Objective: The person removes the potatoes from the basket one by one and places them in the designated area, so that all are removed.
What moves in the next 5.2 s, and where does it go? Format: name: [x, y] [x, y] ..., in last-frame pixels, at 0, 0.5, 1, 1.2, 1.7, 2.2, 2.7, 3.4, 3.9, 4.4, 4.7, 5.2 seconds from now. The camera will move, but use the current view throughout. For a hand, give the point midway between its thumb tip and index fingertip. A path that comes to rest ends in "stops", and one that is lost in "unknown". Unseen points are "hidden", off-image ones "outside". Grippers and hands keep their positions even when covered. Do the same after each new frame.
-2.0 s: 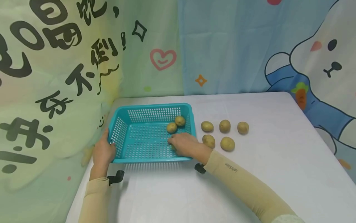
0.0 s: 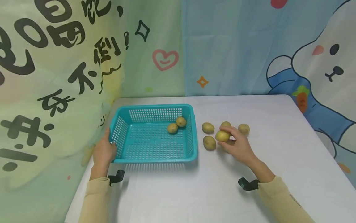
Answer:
small yellow potato: [222, 136] [246, 143] [247, 144] [247, 145] [248, 146] stops
right hand: [223, 135] [244, 141] [246, 143] [246, 144] [249, 143] [253, 144] [259, 135] [190, 137] [182, 126] [182, 124] [184, 124] [183, 120]

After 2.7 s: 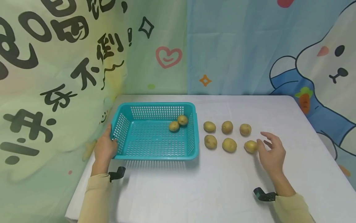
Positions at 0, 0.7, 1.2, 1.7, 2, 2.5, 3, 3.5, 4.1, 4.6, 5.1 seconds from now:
small yellow potato: [182, 120] [182, 120] hidden hidden hidden hidden [184, 118] [205, 128] [215, 150] [213, 158] [212, 159]
right hand: [260, 135] [192, 136] [183, 124] [184, 123] [186, 123] [184, 118] [187, 117] [207, 126] [217, 148] [215, 156] [215, 157]

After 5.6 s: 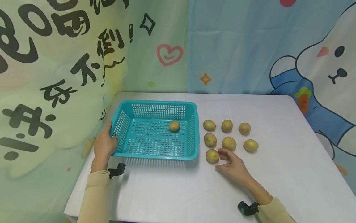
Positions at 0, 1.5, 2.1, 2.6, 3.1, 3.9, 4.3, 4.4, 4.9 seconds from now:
small yellow potato: [174, 126] [174, 126] [172, 128] [175, 131] [176, 136] [175, 131] [183, 125] [188, 123] [210, 134]
right hand: [220, 156] [179, 126] [176, 131] [180, 134] [179, 135] [176, 132] [183, 128] [188, 126] [210, 133]

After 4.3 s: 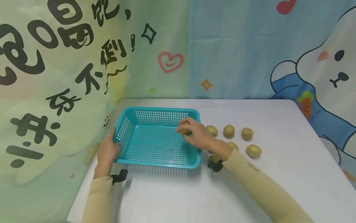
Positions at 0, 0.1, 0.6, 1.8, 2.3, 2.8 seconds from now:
small yellow potato: [184, 130] [189, 129] [212, 139] [234, 168] [235, 165] [237, 166]
right hand: [184, 133] [189, 132] [211, 138] [233, 165] [236, 162] [241, 162]

